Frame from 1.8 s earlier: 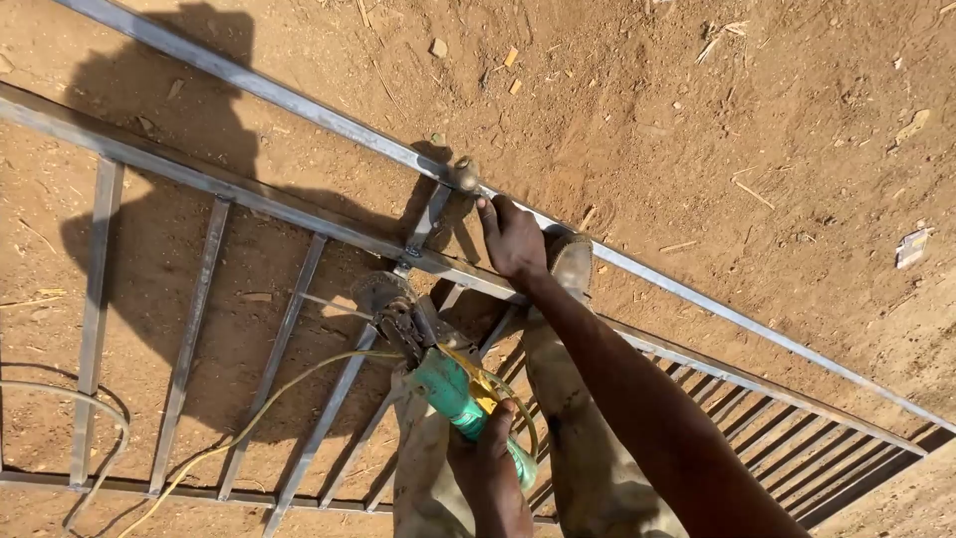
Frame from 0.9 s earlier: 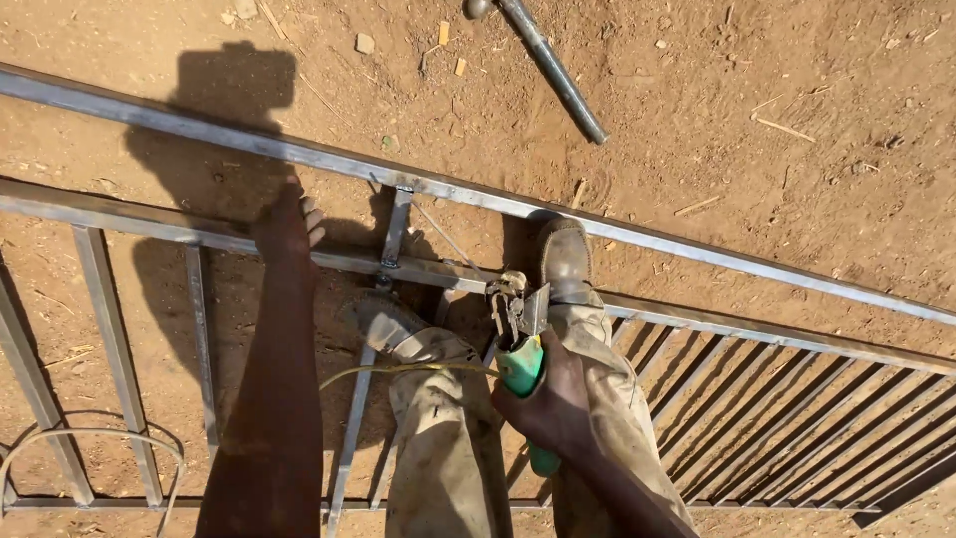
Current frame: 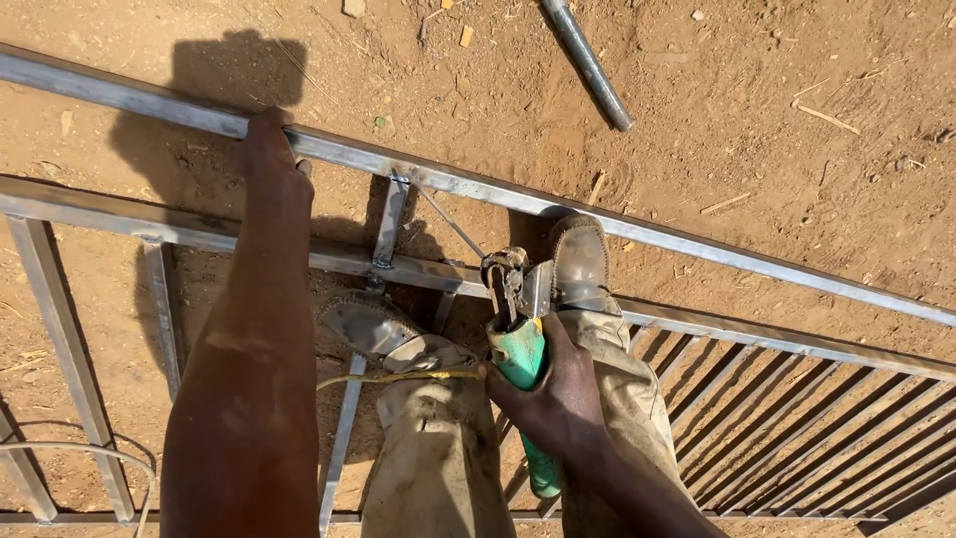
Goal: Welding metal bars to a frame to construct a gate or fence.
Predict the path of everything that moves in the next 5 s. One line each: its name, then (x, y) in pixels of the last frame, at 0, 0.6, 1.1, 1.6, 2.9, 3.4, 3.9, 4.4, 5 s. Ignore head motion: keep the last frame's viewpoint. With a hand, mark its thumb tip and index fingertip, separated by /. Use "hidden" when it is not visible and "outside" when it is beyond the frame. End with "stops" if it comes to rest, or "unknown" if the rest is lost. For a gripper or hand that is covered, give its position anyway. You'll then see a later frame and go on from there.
green electrode holder with welding rod: (517, 345) (505, 330) (488, 339) (493, 337) (462, 381) (469, 384) stops
left hand: (291, 118)/(283, 134) (278, 117)/(292, 125) (289, 116)/(247, 146) (288, 115)/(260, 144) (291, 118)/(275, 142) (290, 116)/(269, 143) (292, 115)/(274, 137) (290, 113)/(282, 126) (291, 106)/(249, 143)
right hand: (478, 368)/(510, 317) (466, 350)/(539, 293) (461, 342)/(503, 330) (468, 352)/(520, 300) (435, 413)/(466, 371) (442, 412)/(473, 368) (441, 412)/(475, 363) (439, 405)/(475, 373) (444, 404)/(470, 364)

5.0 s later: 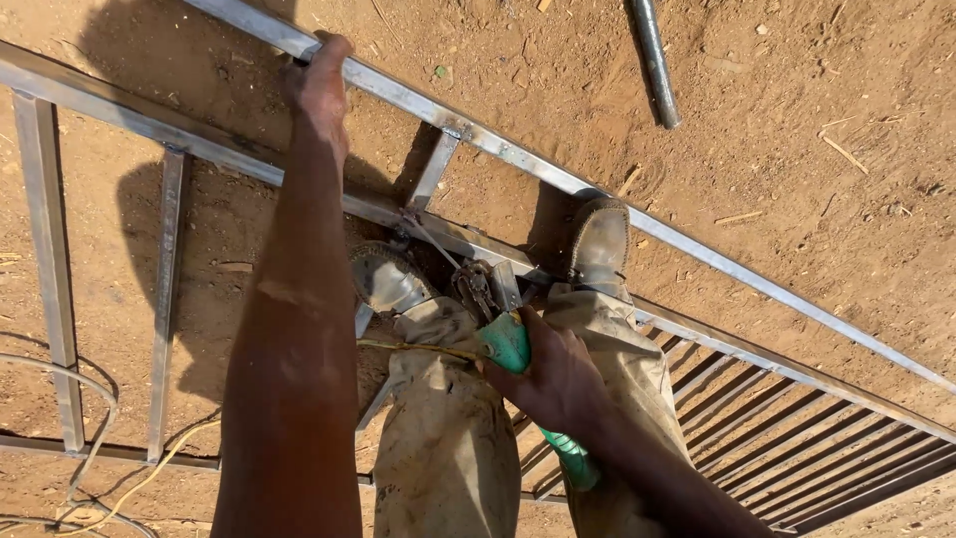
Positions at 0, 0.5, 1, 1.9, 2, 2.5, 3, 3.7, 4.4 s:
green electrode holder with welding rod: (505, 341) (507, 338) (509, 342) (529, 304) (532, 295) (526, 285) (524, 282) stops
left hand: (351, 39)/(290, 72) (354, 44)/(282, 65) (353, 47)/(290, 70) (355, 44)/(295, 75) (352, 51)/(334, 57) (351, 46)/(333, 60) (354, 46)/(332, 65) (355, 43)/(332, 60) (356, 44)/(342, 64)
right hand: (480, 362)/(502, 329) (483, 361)/(511, 320) (486, 364)/(495, 340) (502, 323)/(525, 305) (507, 317)/(529, 296) (501, 305)/(519, 292) (497, 299)/(514, 281) (495, 301)/(522, 276) (492, 297)/(511, 274)

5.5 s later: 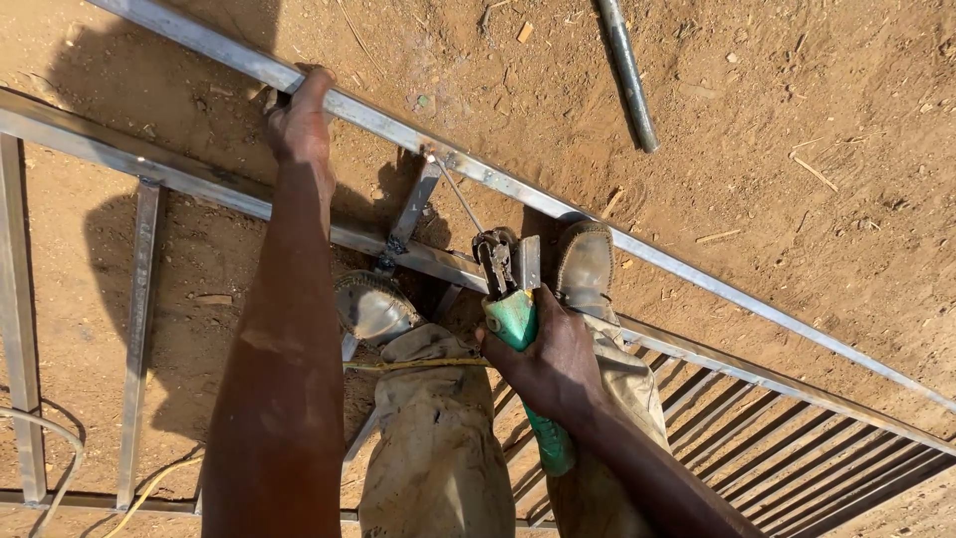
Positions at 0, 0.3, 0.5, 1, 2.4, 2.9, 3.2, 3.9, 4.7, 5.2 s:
left hand: (337, 76)/(324, 92) (336, 78)/(318, 93) (336, 78)/(316, 93) (333, 76)/(304, 88) (332, 74)/(306, 90) (332, 74)/(317, 92) (330, 74)/(314, 94) (330, 75)/(317, 88) (326, 72)/(318, 80) (315, 92)/(312, 85)
right hand: (481, 332)/(518, 306) (483, 329)/(512, 314) (482, 330)/(509, 316) (485, 331)/(510, 317) (475, 324)/(507, 302) (475, 322)/(517, 286) (473, 321)/(503, 307) (472, 321)/(505, 308) (470, 318)/(505, 302) (468, 318)/(503, 310)

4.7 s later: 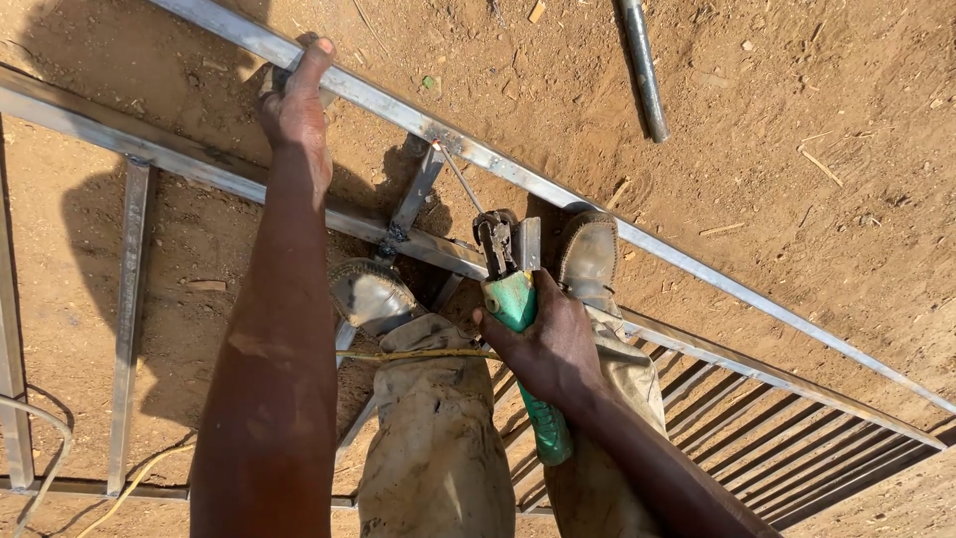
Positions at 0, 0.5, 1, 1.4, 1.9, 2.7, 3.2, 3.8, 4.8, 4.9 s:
green electrode holder with welding rod: (509, 297) (508, 298) (522, 305) (530, 321) (538, 291) (527, 293) stops
left hand: (329, 50)/(319, 57) (316, 70)/(312, 64) (321, 90)/(332, 99) (513, 409)/(532, 386) (531, 371)/(536, 333) (510, 364)/(519, 335) (513, 359)/(512, 329) (522, 337)/(512, 323) (507, 362)/(511, 329) (507, 360)/(515, 326)
right hand: (478, 311)/(512, 295) (476, 311)/(510, 303) (490, 318)/(519, 309) (505, 345)/(543, 345) (507, 303)/(563, 259) (498, 302)/(534, 288) (502, 302)/(528, 294) (487, 314)/(529, 298) (495, 302)/(531, 277) (495, 301)/(538, 270)

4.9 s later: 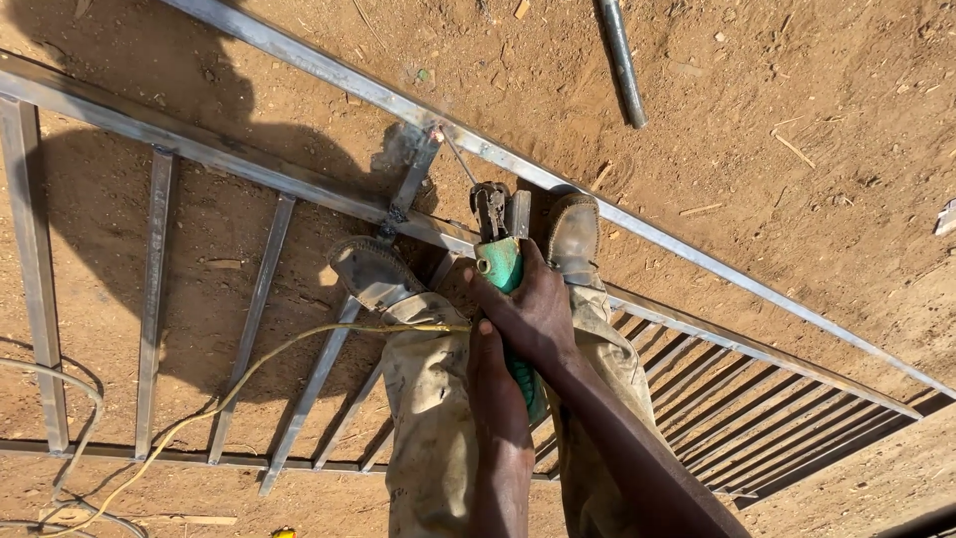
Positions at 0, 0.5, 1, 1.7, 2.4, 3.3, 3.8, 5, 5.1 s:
green electrode holder with welding rod: (499, 263) (494, 264) (501, 262) (495, 261) (497, 261) (492, 257) (535, 248) (496, 256) (496, 257)
left hand: (481, 323)/(492, 296) (485, 309)/(479, 298) (484, 324)/(490, 295) (478, 323)/(489, 299) (481, 325)/(494, 299) (481, 321)/(490, 293) (550, 324)/(536, 287) (523, 322)/(492, 282) (526, 323)/(491, 283)
right hand: (469, 271)/(512, 246) (457, 277)/(502, 268) (472, 271)/(529, 235) (465, 270)/(499, 257) (467, 271)/(509, 246) (463, 267)/(497, 272) (541, 236)/(525, 243) (471, 264)/(499, 266) (472, 265)/(499, 265)

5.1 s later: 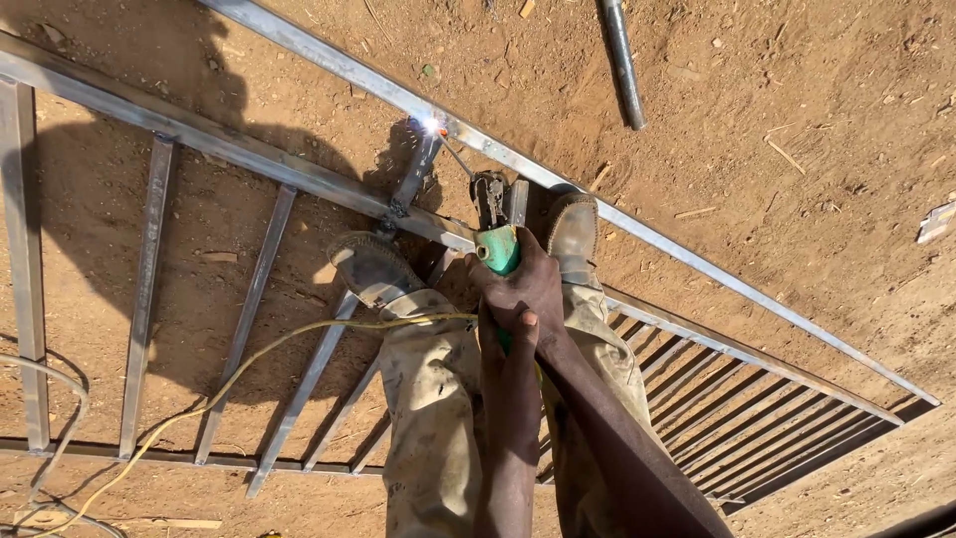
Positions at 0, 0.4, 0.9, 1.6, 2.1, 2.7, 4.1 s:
left hand: (529, 313)/(492, 276) (533, 314)/(498, 277) (531, 314)/(497, 279) (535, 312)/(503, 275) (534, 313)/(499, 272) (547, 289)/(497, 263) (533, 312)/(493, 274)

